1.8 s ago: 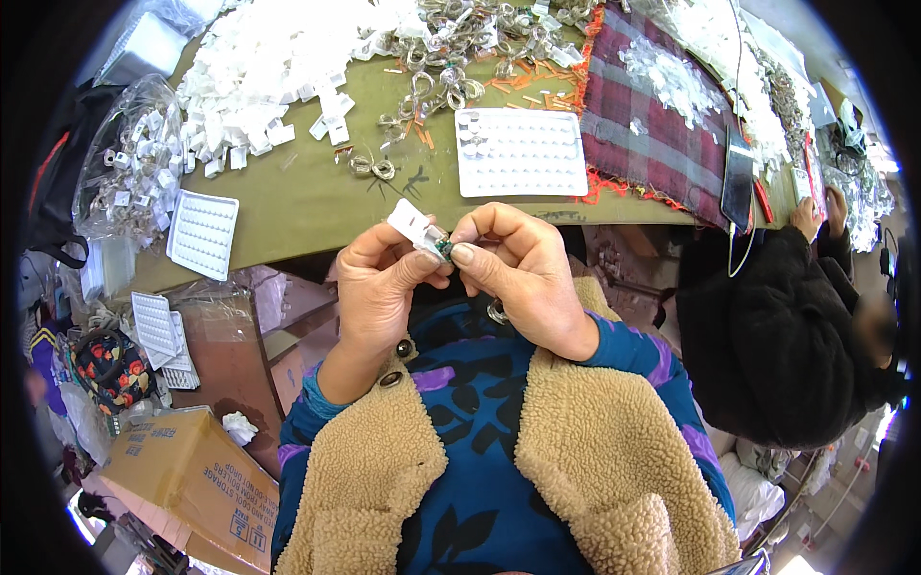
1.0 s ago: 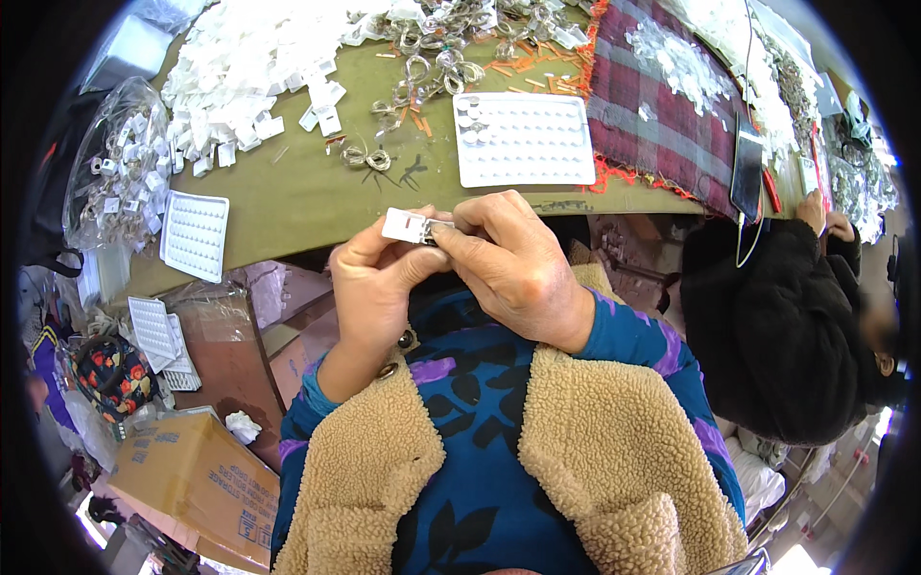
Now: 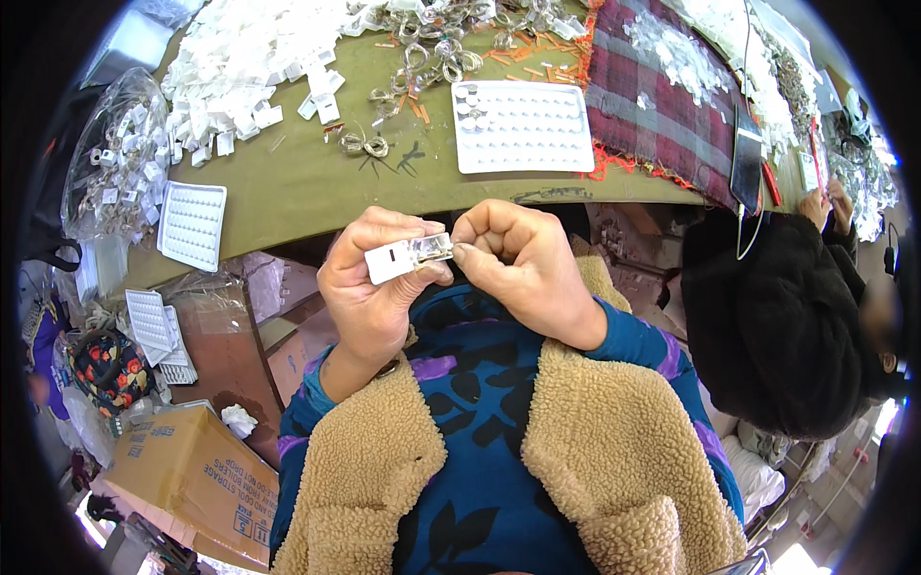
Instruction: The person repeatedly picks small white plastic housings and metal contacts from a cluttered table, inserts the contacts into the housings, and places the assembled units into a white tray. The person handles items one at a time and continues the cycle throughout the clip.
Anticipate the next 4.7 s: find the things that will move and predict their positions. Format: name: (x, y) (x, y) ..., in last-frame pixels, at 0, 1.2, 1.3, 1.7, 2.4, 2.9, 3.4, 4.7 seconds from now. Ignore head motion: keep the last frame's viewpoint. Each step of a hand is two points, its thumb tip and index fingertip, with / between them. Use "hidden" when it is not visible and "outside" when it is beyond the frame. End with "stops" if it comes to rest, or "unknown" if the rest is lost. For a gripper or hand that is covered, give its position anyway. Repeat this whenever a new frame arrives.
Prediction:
white hinged plastic housing: (409, 256) (422, 194) (420, 192) (426, 180) (432, 201) (416, 176) (406, 184) (420, 215)
coiled wire with green circuit board: (445, 249) (455, 220) (457, 219) (465, 211) (451, 233) (447, 225) (443, 217) hidden
silver button battery: hidden (490, 141) (499, 121) (490, 113) (434, 216) hidden hidden hidden
left hand: (436, 265)/(418, 239) (415, 201)/(432, 187) (415, 198)/(432, 185) (415, 198)/(434, 174) (415, 221)/(436, 196) (413, 203)/(431, 188) (402, 193)/(417, 176) (419, 231)/(431, 216)
right hand: (452, 260)/(457, 256) (500, 148)/(493, 130) (511, 132)/(513, 120) (516, 141)/(502, 118) (462, 211)/(448, 183) (444, 232)/(424, 191) (487, 146)/(468, 122) (446, 206)/(437, 206)

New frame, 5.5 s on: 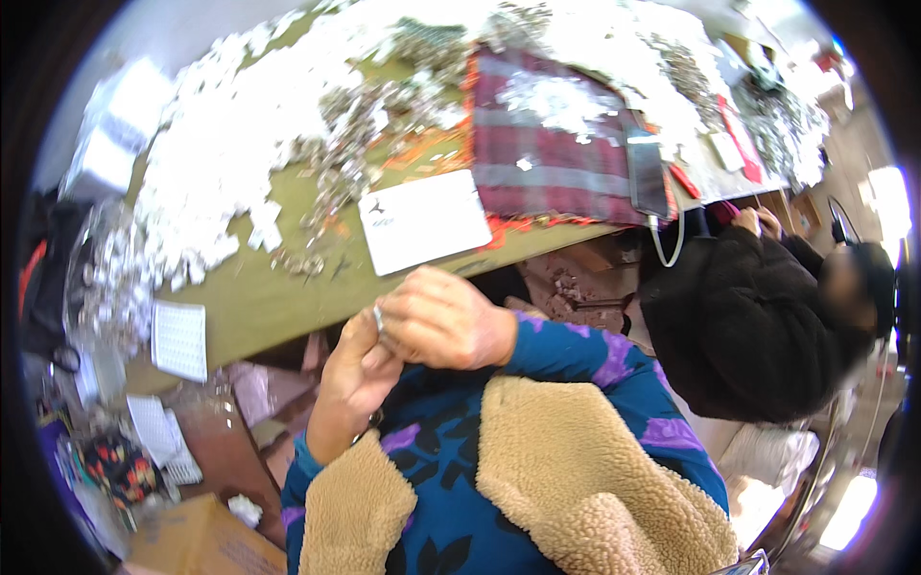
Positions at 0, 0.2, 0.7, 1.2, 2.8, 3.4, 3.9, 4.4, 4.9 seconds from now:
white hinged plastic housing: (378, 321) (395, 319) (403, 318) (404, 316) (389, 343) (326, 324) (280, 309) (308, 324) (348, 336)
coiled wire with green circuit board: hidden hidden (427, 319) hidden hidden (297, 308) (298, 282) hidden hidden
coiled wire with metal contacts: (299, 263) (299, 263) (299, 263) (299, 263) (299, 263) (293, 261) (304, 270) (351, 313) (391, 309)
small clear plastic tab: hidden (535, 160) (533, 162) (504, 215) (379, 347) hidden hidden hidden hidden
left hand: (357, 305)/(374, 313) (368, 303)/(386, 302) (374, 307)/(402, 308) (380, 315)/(399, 293) (379, 338)/(393, 326) (262, 312)/(287, 329) (292, 289)/(300, 273) (332, 303)/(335, 301) (380, 316)/(373, 318)
right hand: (396, 332)/(394, 318) (422, 334)/(411, 309) (530, 165)/(534, 163) (507, 215)/(498, 206) (402, 338)/(400, 337) (297, 248)/(294, 241) (296, 255)/(296, 245) (352, 242)/(325, 258) (367, 283)/(361, 290)

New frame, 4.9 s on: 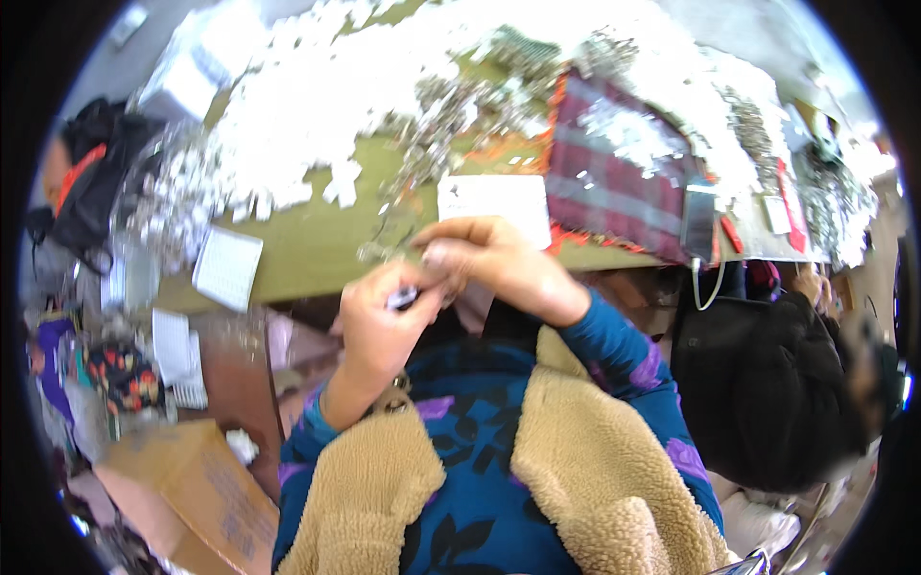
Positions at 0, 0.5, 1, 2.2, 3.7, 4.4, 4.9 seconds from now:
white hinged plastic housing: (401, 299) (356, 268) (376, 271) (368, 260) hidden hidden hidden
white hinged plastic housing: hidden hidden hidden (345, 194) (345, 194) (345, 194) (341, 172)
coiled wire with green circuit board: hidden hidden (391, 196) (377, 177) (395, 278) (449, 266) (451, 287)
coiled wire with metal contacts: (449, 283) (614, 92) (479, 143) hidden hidden hidden hidden
left hand: (436, 288)/(430, 288) (382, 244)/(383, 248) (400, 251)/(391, 251) (393, 240)/(393, 248) (379, 241)/(405, 241) (450, 299)/(453, 310) (341, 174)/(316, 176)
right hand: (435, 253)/(424, 261) (613, 103)/(622, 86) (487, 138)/(492, 133) (390, 187)/(400, 180) (419, 281)/(402, 264) (458, 270)/(446, 265) (450, 294)/(453, 279)

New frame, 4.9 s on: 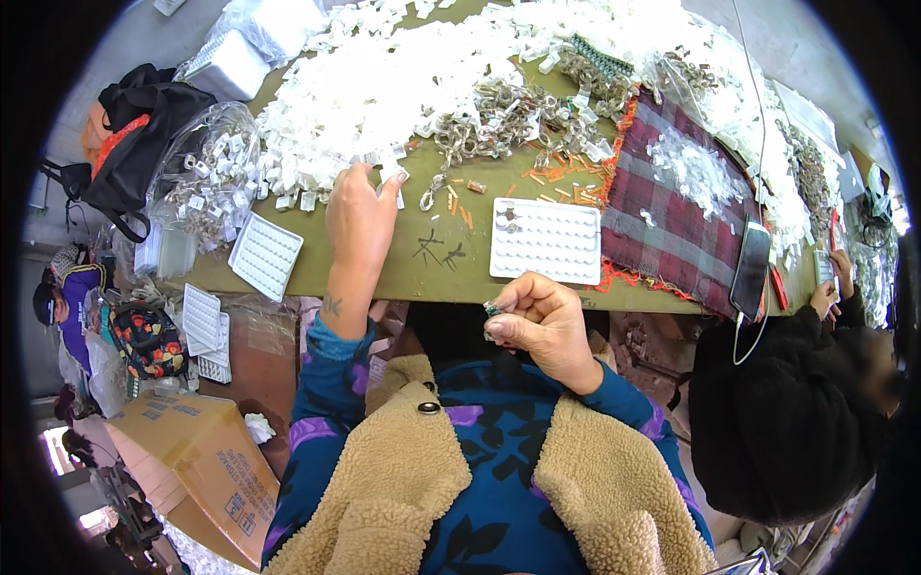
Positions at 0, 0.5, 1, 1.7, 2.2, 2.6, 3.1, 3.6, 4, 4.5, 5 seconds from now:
white hinged plastic housing: hidden hidden (405, 278) (422, 290) hidden hidden hidden hidden (431, 312) (423, 295) (427, 285)
white hinged plastic housing: (393, 172) (427, 229) (484, 245) (443, 275) (446, 270) (438, 298) (440, 319) (454, 292) (460, 298) (451, 281) (449, 265)
coiled wire with green circuit board: (494, 316) (485, 257) (505, 258) (458, 284) (457, 283) (465, 303) (465, 313) (464, 315) (472, 313) (481, 311) (479, 295)
left hand: (392, 174)/(367, 172) (419, 236)/(425, 211) (442, 269)/(434, 240) (444, 287)/(453, 263) (442, 285)/(452, 263) (451, 308)/(445, 291) (462, 331)/(450, 303) (438, 298)/(467, 285) (449, 302)/(461, 299) (441, 287)/(455, 283) (437, 281)/(457, 262)
right hand: (492, 321)/(497, 306) (493, 255)/(488, 255) (505, 265)/(507, 257) (470, 285)/(466, 286) (463, 307)/(463, 289) (481, 316)/(477, 300) (475, 315)/(478, 310) (491, 325)/(484, 314) (492, 319)/(483, 310) (535, 239)/(527, 222) (537, 222)/(530, 207)

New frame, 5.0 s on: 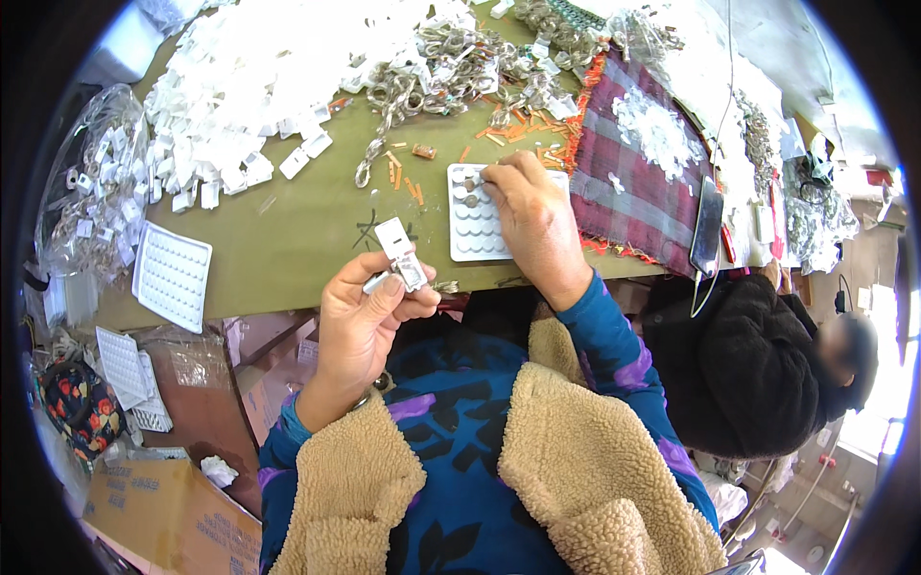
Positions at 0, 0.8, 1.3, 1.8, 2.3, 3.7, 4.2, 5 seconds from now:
white hinged plastic housing: (376, 282) (383, 316) (369, 295) (375, 281) (382, 290) (380, 301) (382, 325) hidden
white hinged plastic housing: (401, 254) (418, 288) (398, 256) (410, 257) (419, 266) (413, 266) (413, 307) (445, 329)
coiled wire with green circuit board: (445, 287) (441, 336) (441, 319) (442, 303) hidden hidden hidden hidden
silver button battery: (481, 183) (423, 311) hidden hidden hidden hidden hidden hidden
left hand: (389, 276)/(407, 247) (394, 306)/(413, 280) (396, 280)/(402, 262) (397, 264)/(416, 257) (406, 272)/(424, 265) (397, 290)/(411, 273) (416, 320)/(422, 310) (423, 305)/(441, 304)
right hand: (496, 189)/(487, 173) (447, 305)/(433, 278) (430, 317)/(414, 284) (484, 203)/(471, 181) (440, 283)/(445, 273) (426, 312)/(423, 287) (415, 298)/(414, 303) (465, 355)/(478, 335)

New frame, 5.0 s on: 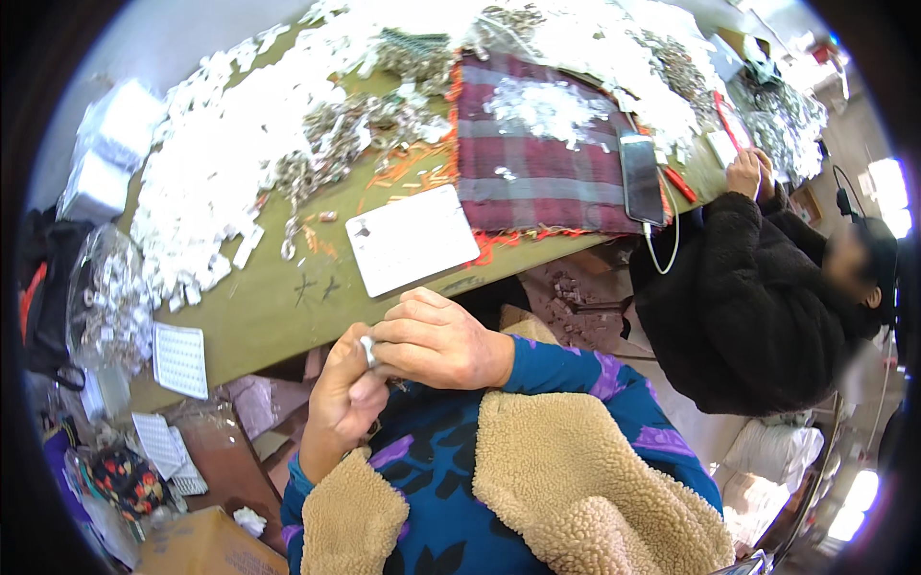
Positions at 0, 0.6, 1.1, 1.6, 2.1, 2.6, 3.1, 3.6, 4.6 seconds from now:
white hinged plastic housing: hidden hidden hidden (345, 348) (349, 355) (339, 351) (321, 355) (304, 358) hidden
white hinged plastic housing: (368, 352) (390, 336) (388, 331) (374, 339) (382, 345) (367, 339) (317, 366) (317, 345) hidden
coiled wire with green circuit board: hidden (419, 351) (415, 340) hidden hidden hidden (328, 348) hidden hidden
coiled wire with small circuit board: (289, 243) (289, 243) (289, 243) (289, 243) (289, 243) (289, 243) (297, 240) (320, 329) (432, 340)
small clear plastic tab: hidden (509, 178) (524, 187) (383, 333) (392, 339) hidden hidden hidden hidden
left hand: (350, 338)/(369, 333) (365, 321)/(384, 328) (365, 321)/(385, 314) (352, 333)/(372, 319) (363, 340)/(379, 327) (352, 333)/(369, 323) (304, 342)/(313, 339) (329, 343)/(327, 325) (87, 273)/(97, 266)
right hand: (391, 371)/(387, 349) (516, 178)/(520, 175) (527, 185)/(524, 188) (394, 337)/(395, 329) (404, 342)/(401, 336) (384, 338)/(378, 335) (337, 211)/(333, 195) (338, 329)/(325, 311) (441, 305)/(435, 290)

